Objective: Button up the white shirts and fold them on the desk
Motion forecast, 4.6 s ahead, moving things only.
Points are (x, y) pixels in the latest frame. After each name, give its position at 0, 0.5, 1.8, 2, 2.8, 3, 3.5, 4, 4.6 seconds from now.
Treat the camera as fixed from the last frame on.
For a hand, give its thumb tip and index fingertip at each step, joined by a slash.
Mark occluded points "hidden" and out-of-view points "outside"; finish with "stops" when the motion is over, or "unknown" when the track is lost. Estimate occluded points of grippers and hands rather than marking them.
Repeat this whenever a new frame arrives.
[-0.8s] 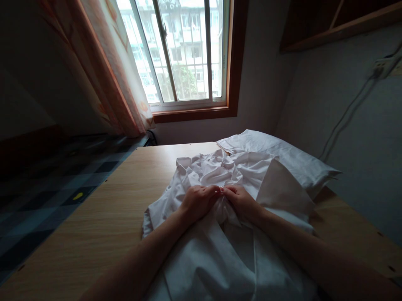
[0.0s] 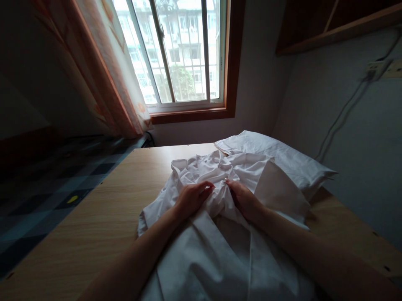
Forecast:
white button-up shirt: (222, 213) (226, 212) (224, 216) (223, 216) (224, 220) (229, 215) (235, 208) (231, 216) (233, 217)
left hand: (211, 189)/(213, 189) (178, 167)/(174, 171) (210, 190)/(211, 187) (215, 191)/(214, 192) (215, 200)/(220, 201) (222, 208)/(223, 210) (202, 190)/(204, 188) (212, 184)/(211, 190) (219, 196)/(220, 199)
right hand: (225, 181)/(223, 187) (251, 161)/(250, 169) (222, 204)/(220, 191) (226, 208)/(222, 194) (219, 203)/(216, 186) (227, 196)/(225, 185) (237, 181)/(238, 177) (242, 173)/(231, 180) (246, 187)/(236, 167)

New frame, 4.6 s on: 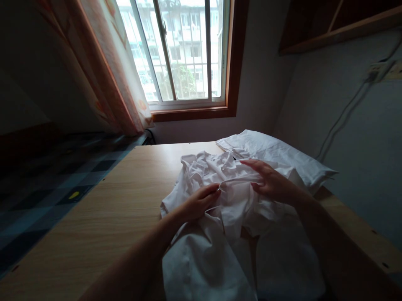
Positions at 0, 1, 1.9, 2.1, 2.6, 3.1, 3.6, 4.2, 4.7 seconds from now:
white button-up shirt: (236, 213) (237, 213) (237, 216) (238, 216) (237, 217) (233, 217) (234, 218) (233, 216) (228, 202)
left hand: (223, 193)/(223, 196) (221, 193)/(223, 191) (220, 191)/(221, 189) (220, 190)/(221, 188) (219, 187)/(218, 190) (225, 197)/(220, 200) (226, 198)/(219, 202) (213, 179)/(211, 188) (185, 178)/(171, 168)
right hand: (248, 184)/(239, 164) (227, 191)/(228, 198) (226, 195)/(240, 200) (226, 194)/(240, 198) (225, 192)/(236, 193) (221, 200)/(222, 196) (220, 201)/(223, 198) (225, 194)/(228, 195) (255, 181)/(260, 167)

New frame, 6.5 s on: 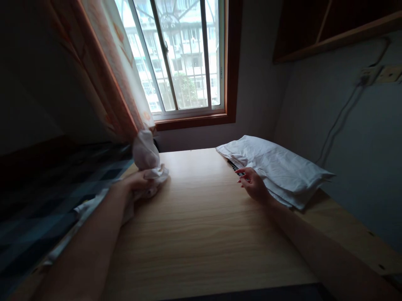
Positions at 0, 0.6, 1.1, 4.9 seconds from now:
white button-up shirt: (278, 166) (277, 163) (276, 166) (234, 245)
right hand: (241, 178)/(235, 173) (262, 174)/(262, 173) (272, 163)/(270, 162) unknown

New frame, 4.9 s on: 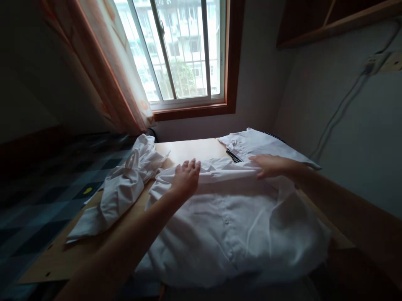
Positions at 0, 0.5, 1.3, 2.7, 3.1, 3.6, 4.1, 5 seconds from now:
white button-up shirt: (232, 222) (226, 213) stops
left hand: (194, 174)/(199, 164) (207, 171)/(211, 162) (210, 166)/(213, 164) (215, 166)/(214, 167) (214, 166)/(213, 166) (206, 160)/(203, 163) (212, 169)/(216, 168) (215, 168)/(219, 165)

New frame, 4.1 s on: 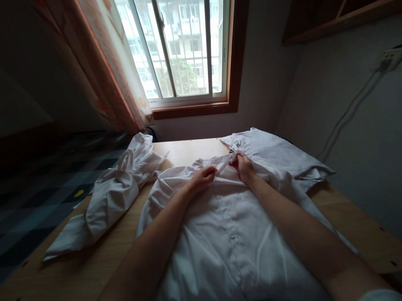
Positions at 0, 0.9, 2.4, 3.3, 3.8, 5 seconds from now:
left hand: (214, 173)/(218, 171) (217, 171)/(221, 168) (214, 169)/(214, 170) (215, 187)/(219, 184) (222, 196)/(222, 192) (221, 194)/(225, 194)

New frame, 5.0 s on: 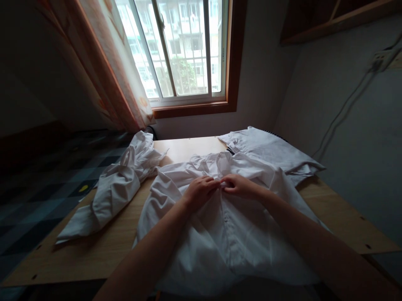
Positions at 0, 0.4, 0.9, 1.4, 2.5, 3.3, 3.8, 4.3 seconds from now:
white button-up shirt: (227, 216) (227, 215) (228, 210) (223, 208) stops
left hand: (217, 187)/(221, 188) (209, 180)/(208, 182) (205, 168)/(208, 167) (213, 178)/(217, 179) (214, 183)/(214, 186) (221, 204)/(223, 206) (220, 197)/(220, 197) (220, 196)/(220, 196)
right hand: (223, 189)/(221, 190) (225, 190)/(223, 188) (226, 160)/(223, 161) (224, 162)/(223, 162) (222, 163)/(223, 166) (235, 154)/(233, 158) (239, 150)/(237, 156) (240, 150)/(237, 156)

